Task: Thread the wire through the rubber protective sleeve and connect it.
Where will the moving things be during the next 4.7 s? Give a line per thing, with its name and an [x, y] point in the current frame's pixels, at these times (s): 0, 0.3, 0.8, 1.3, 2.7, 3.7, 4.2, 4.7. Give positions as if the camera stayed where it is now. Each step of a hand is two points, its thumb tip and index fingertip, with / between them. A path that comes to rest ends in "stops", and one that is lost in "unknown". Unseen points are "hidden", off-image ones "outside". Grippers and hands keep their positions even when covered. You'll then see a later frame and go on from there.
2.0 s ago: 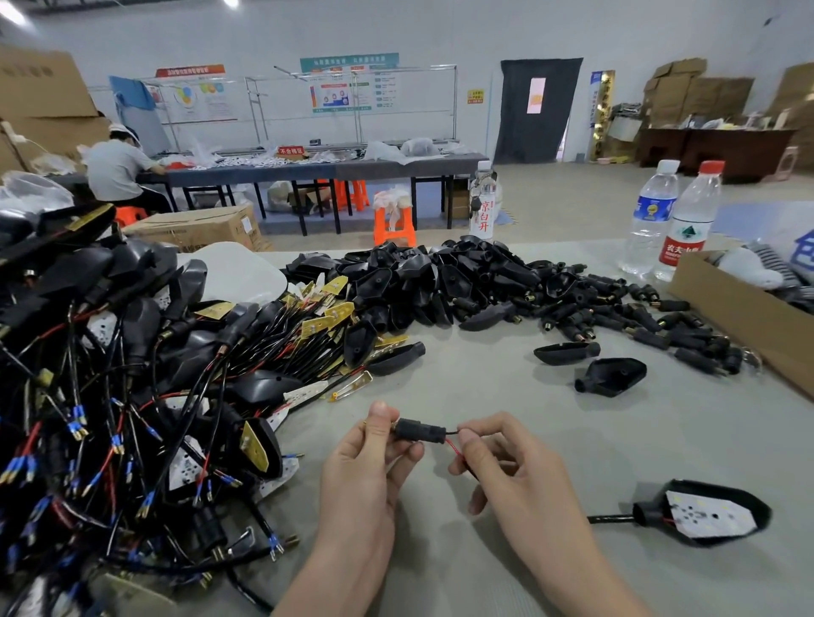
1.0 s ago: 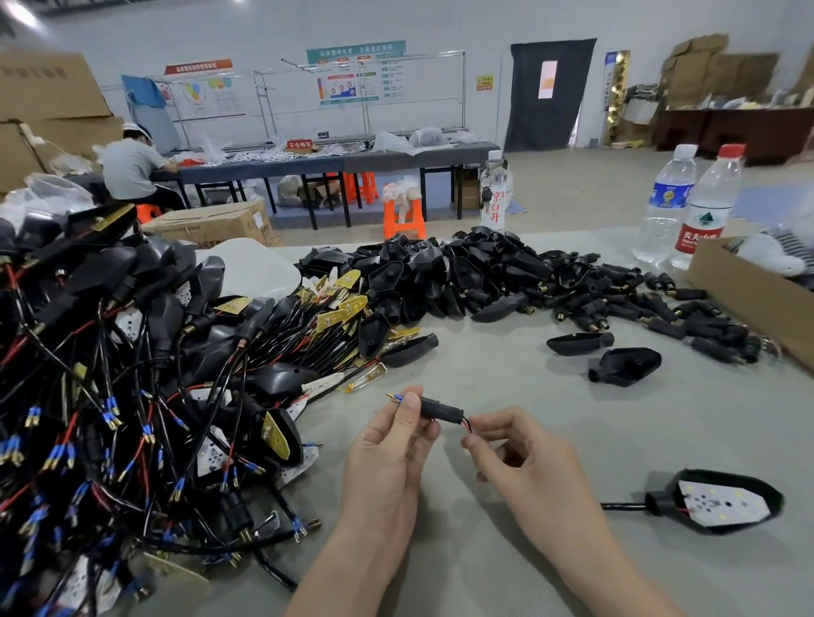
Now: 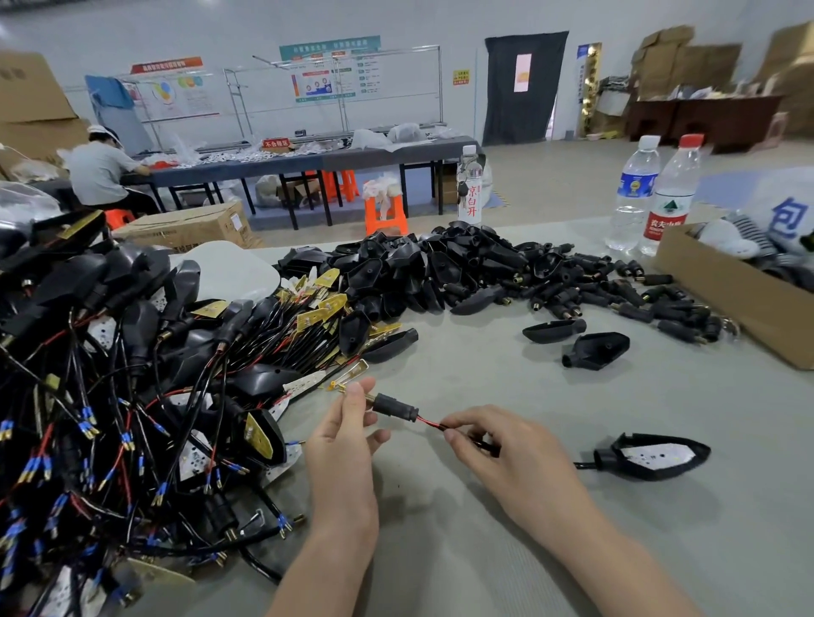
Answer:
black rubber sleeve: [394, 407] [390, 405] [422, 402] [425, 402] [438, 411] [419, 402] [422, 401] [435, 408]
black mirror housing with wired LED board: [654, 457] [646, 453] [651, 437] [639, 430] [617, 427] [590, 431] stops
left hand: [354, 382]/[373, 374] [347, 381]/[367, 371] [372, 378]/[390, 376] [356, 383]/[376, 381] [395, 385]/[415, 385] [389, 383]/[403, 383] [394, 386]/[410, 383] [406, 390]/[422, 385]
right hand: [446, 434]/[444, 427] [455, 428]/[447, 422] [479, 416]/[468, 415] [470, 420]/[459, 418] [454, 430]/[456, 393] [470, 418]/[463, 420] stops

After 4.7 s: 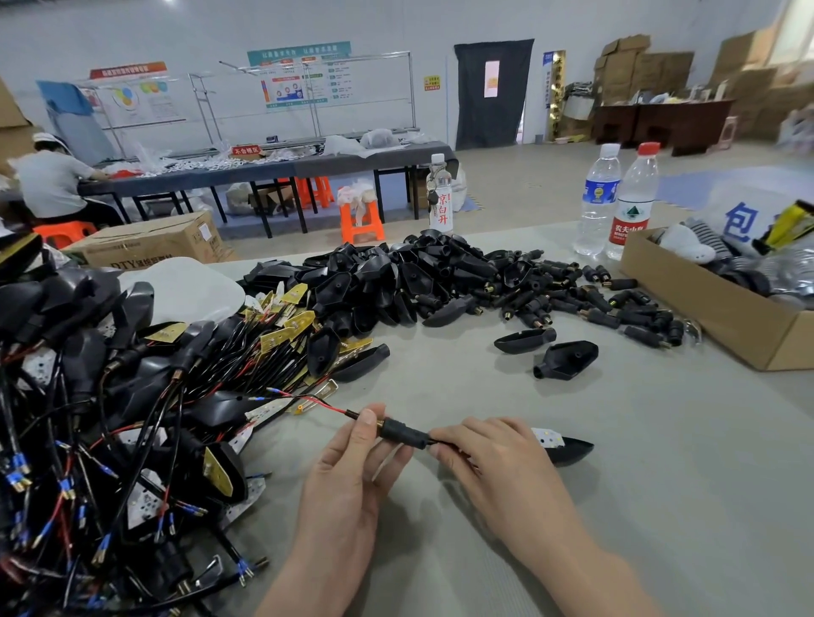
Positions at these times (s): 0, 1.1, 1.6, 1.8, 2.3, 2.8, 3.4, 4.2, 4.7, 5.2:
black rubber sleeve: [403, 434] [381, 427] [385, 426] [403, 432] [407, 435] [409, 434] [400, 431] [371, 433] [358, 433] [352, 441]
black mirror housing with wired LED board: [561, 449] [513, 455] [470, 456] [465, 456] [467, 456] [469, 452] [470, 450] [462, 455] [453, 454] [450, 450]
left hand: [372, 416]/[389, 409] [352, 412]/[368, 403] [355, 411]/[374, 402] [370, 415]/[389, 404] [376, 414]/[399, 406] [377, 413]/[399, 405] [366, 411]/[390, 404] [337, 407]/[362, 397] [316, 408]/[346, 399] [306, 417]/[338, 411]
right hand: [437, 441]/[430, 443] [443, 441]/[438, 438] [441, 440]/[438, 440] [435, 442]/[430, 440] [438, 449]/[436, 448] [437, 447]/[435, 442] [440, 448]/[439, 443] [435, 456]/[431, 450] [423, 459]/[422, 427] [446, 441]/[445, 414]

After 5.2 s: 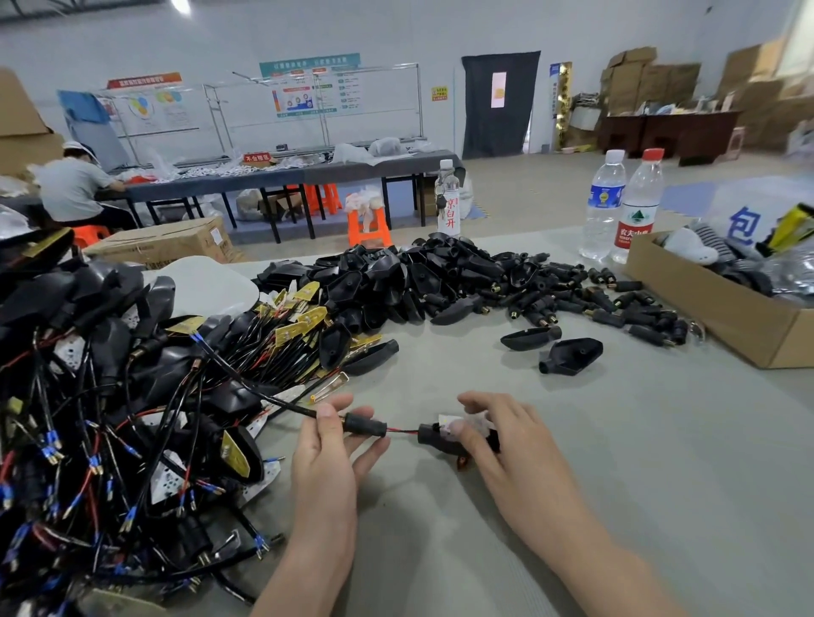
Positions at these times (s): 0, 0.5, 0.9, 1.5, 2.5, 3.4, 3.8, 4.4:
black rubber sleeve: [364, 426] [389, 432] [389, 428] [380, 426] [375, 417] [380, 417] [381, 415] [390, 414]
left hand: [321, 402]/[351, 397] [353, 403]/[379, 402] [349, 401]/[380, 396] [340, 403]/[372, 394] [334, 397]/[365, 385] [344, 394]/[372, 387] stops
right hand: [454, 426]/[453, 402] [466, 429]/[466, 442] [465, 419]/[453, 424] [455, 420]/[446, 411] [442, 418]/[439, 407] [454, 419]/[447, 405] stops

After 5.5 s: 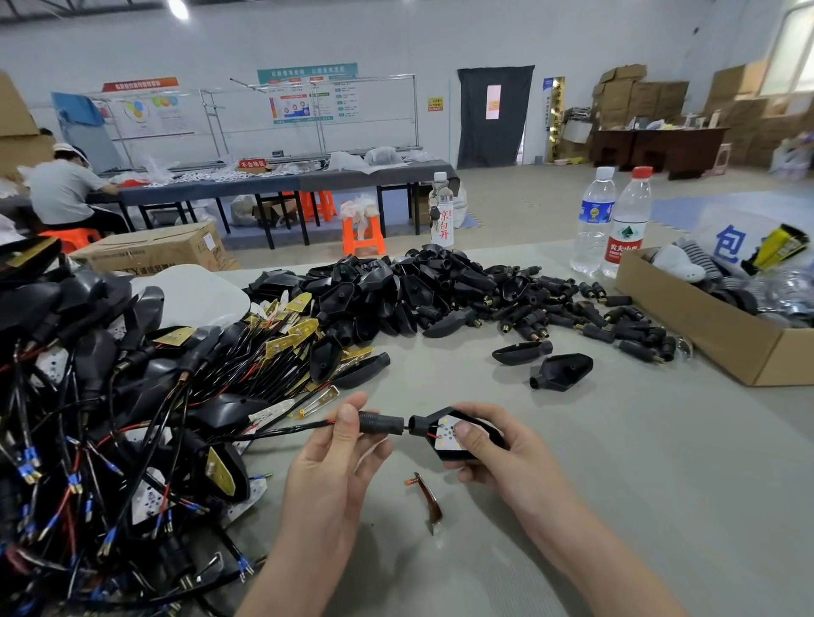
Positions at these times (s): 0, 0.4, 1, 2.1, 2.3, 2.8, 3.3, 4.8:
left hand: [349, 410]/[370, 399] [328, 405]/[350, 391] [331, 407]/[348, 394] [336, 409]/[358, 395] [336, 409]/[360, 397] [338, 411]/[359, 395] [339, 409]/[364, 400] [371, 422]/[382, 409]

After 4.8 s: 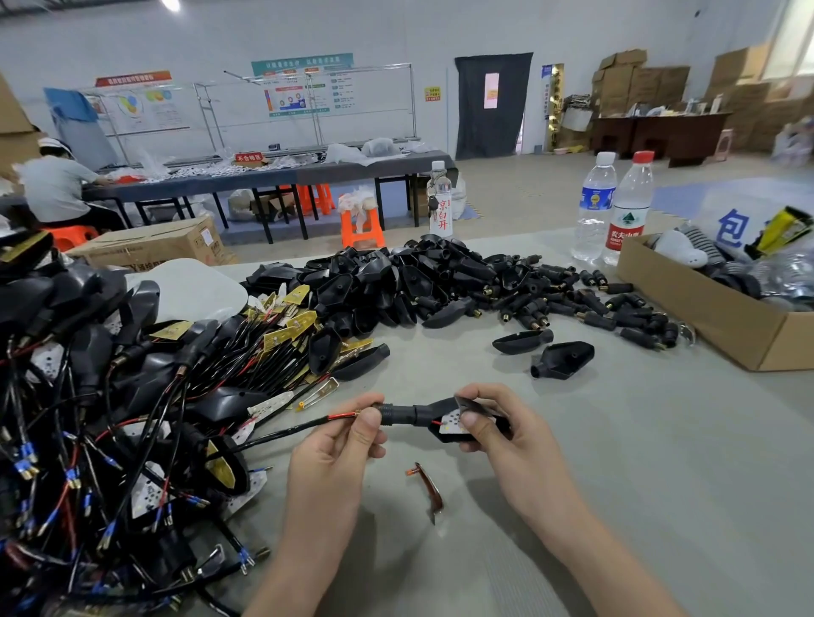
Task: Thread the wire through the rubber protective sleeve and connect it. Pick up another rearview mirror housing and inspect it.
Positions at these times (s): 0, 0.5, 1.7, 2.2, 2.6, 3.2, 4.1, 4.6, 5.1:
black rubber sleeve: [396, 415] [402, 422] [382, 399] hidden hidden hidden hidden hidden hidden
black mirror housing with wired LED board: [464, 420] [455, 428] [444, 341] outside outside outside outside stops
black cable with LED board: hidden hidden hidden hidden hidden hidden [218, 329] [126, 152] [239, 219]
left hand: [370, 413]/[382, 399] [384, 419]/[391, 403] [343, 417]/[379, 444] outside outside outside [210, 329]/[228, 346] [117, 148]/[157, 147] [249, 214]/[272, 219]
right hand: [466, 415]/[454, 401] [455, 418]/[442, 404] [436, 328]/[435, 331] unknown

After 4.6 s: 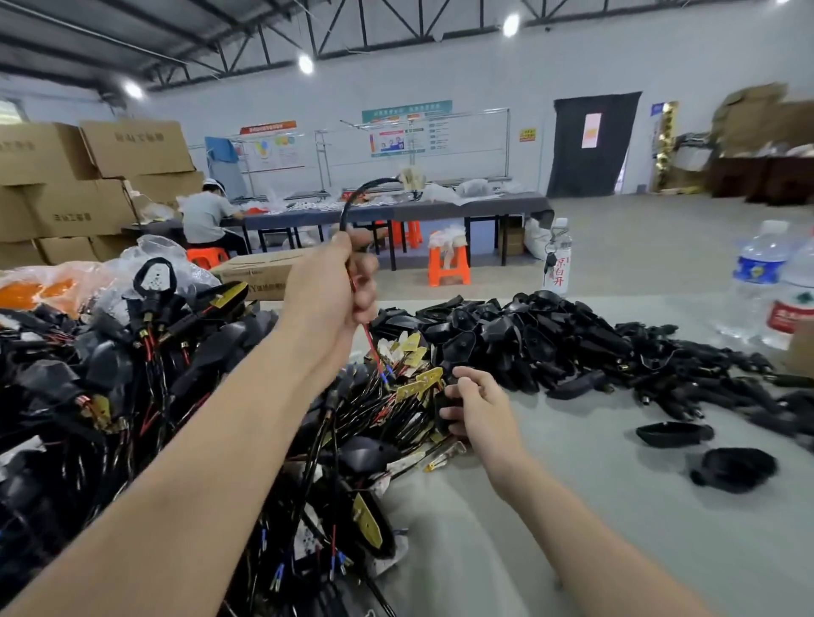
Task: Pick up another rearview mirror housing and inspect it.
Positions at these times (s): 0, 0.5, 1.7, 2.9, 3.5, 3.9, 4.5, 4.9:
black cable with LED board: [347, 242] [419, 296] [509, 431] [534, 489] [553, 524] [577, 501] [592, 513] [600, 502]
empty black mirror housing: hidden [509, 352] [631, 475] [641, 495] [642, 497] [651, 502] [623, 501] [628, 510]
left hand: [340, 238]/[371, 238] [428, 292]/[447, 298] [536, 431]/[551, 424] [578, 494]/[587, 489] [616, 519]/[641, 526] [524, 483]/[549, 508] [596, 507]/[603, 512] [548, 488]/[574, 503]
right hand: [464, 382]/[450, 371] [514, 367]/[505, 354] [647, 505]/[617, 492] [687, 541]/[655, 486] [707, 519]/[661, 489] [723, 513]/[699, 498] [684, 519]/[655, 510] [710, 510]/[681, 505]

